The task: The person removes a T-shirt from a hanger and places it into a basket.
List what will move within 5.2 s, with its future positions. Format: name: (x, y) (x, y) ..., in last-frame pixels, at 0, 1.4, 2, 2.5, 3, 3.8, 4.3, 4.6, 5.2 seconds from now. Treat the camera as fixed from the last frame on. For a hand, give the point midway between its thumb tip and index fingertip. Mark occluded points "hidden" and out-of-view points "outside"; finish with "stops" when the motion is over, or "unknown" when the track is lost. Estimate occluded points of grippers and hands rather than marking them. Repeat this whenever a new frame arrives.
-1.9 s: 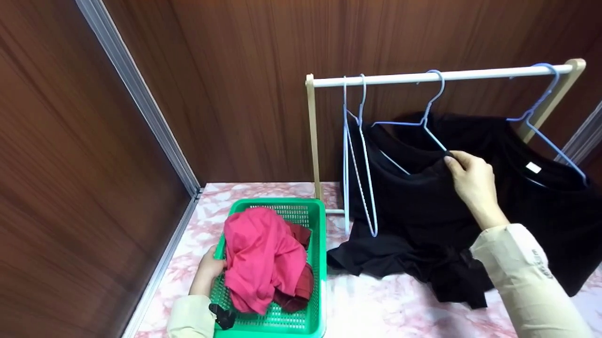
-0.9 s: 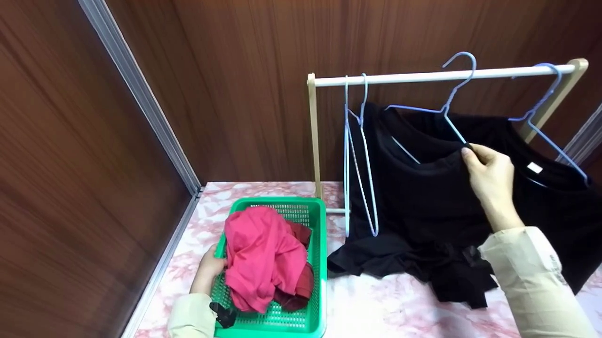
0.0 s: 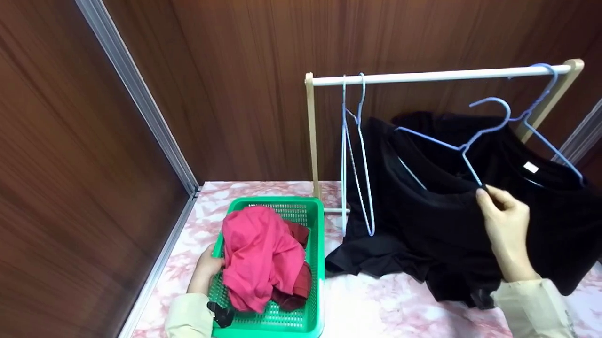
blue wire hanger: (464, 151) (450, 196) (439, 211) (430, 222) (424, 213) (442, 220) (465, 221) (468, 218) (458, 204)
plain black T-shirt: (428, 225) (414, 242) (412, 248) (413, 255) (414, 260) (413, 253) stops
right hand: (481, 184) (466, 219) (461, 231) (456, 238) (450, 227) (444, 213) (470, 213) (476, 212) (468, 198)

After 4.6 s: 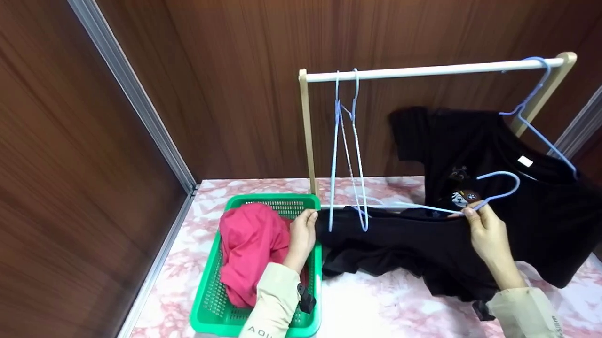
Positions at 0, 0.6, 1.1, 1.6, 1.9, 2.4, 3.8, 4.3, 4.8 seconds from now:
blue wire hanger: (463, 212) (453, 198) (436, 194) (425, 195) (425, 194) (419, 190) (439, 150) (428, 135) (418, 123)
plain black T-shirt: (409, 243) (409, 243) (405, 246) (398, 245) (397, 248) (392, 248) (392, 267) stops
left hand: (323, 211) (348, 222) (392, 235) (393, 244) (377, 238) (363, 234) (376, 262) (380, 264) (382, 277)
right hand: (471, 206) (463, 192) (445, 191) (435, 192) (435, 192) (424, 186) (447, 143) (435, 125) (425, 113)

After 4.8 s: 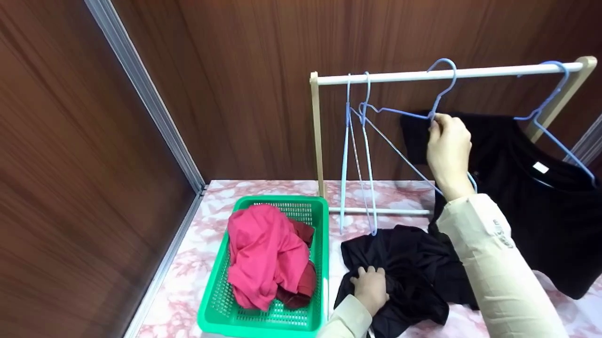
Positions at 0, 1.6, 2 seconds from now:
blue wire hanger: (430, 127) (416, 128) (416, 132)
plain black T-shirt: (402, 272) hidden (318, 218)
right hand: (438, 117) (426, 118) (427, 124)

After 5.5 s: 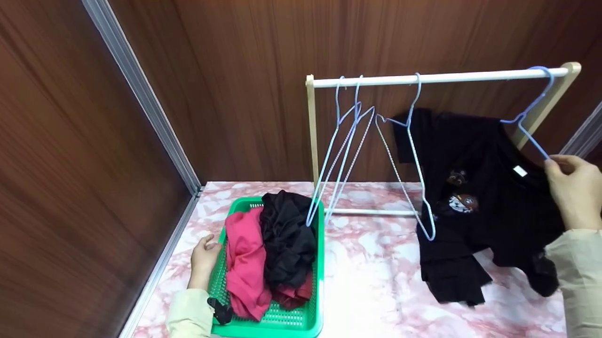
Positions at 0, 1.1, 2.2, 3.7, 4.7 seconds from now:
blue wire hanger: (519, 123) (512, 122) (526, 115) (516, 163) (469, 198)
black printed T-shirt: (482, 199) (473, 196) (475, 189) (467, 210) (442, 232)
left hand: (222, 235) (229, 247) stops
right hand: (550, 153) (530, 159) (540, 153) (532, 201) (491, 232)

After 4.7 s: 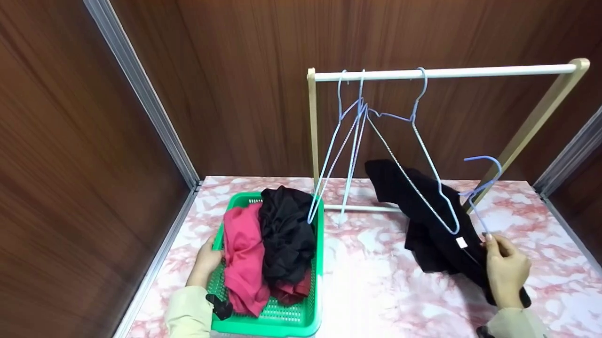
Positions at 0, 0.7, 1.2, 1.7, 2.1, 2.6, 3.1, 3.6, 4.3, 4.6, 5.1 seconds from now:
blue wire hanger: (470, 196) (446, 209) (441, 219) (447, 225) (444, 234) (429, 242) (433, 245) (449, 245) (475, 236) (478, 234) (472, 239)
black printed T-shirt: (442, 230) (438, 235) (438, 238) (438, 241) (435, 248) (427, 259) (423, 260) (427, 258) stops
left hand: (227, 241) (226, 240) (238, 229) (335, 255) (385, 237) (388, 249) (390, 248) (359, 228) (348, 227) (346, 227) (352, 225)
right hand: (492, 230) (470, 240) (469, 246) (478, 251) (478, 260) (466, 263) (443, 245) (458, 248) (485, 240) (488, 238) (481, 243)

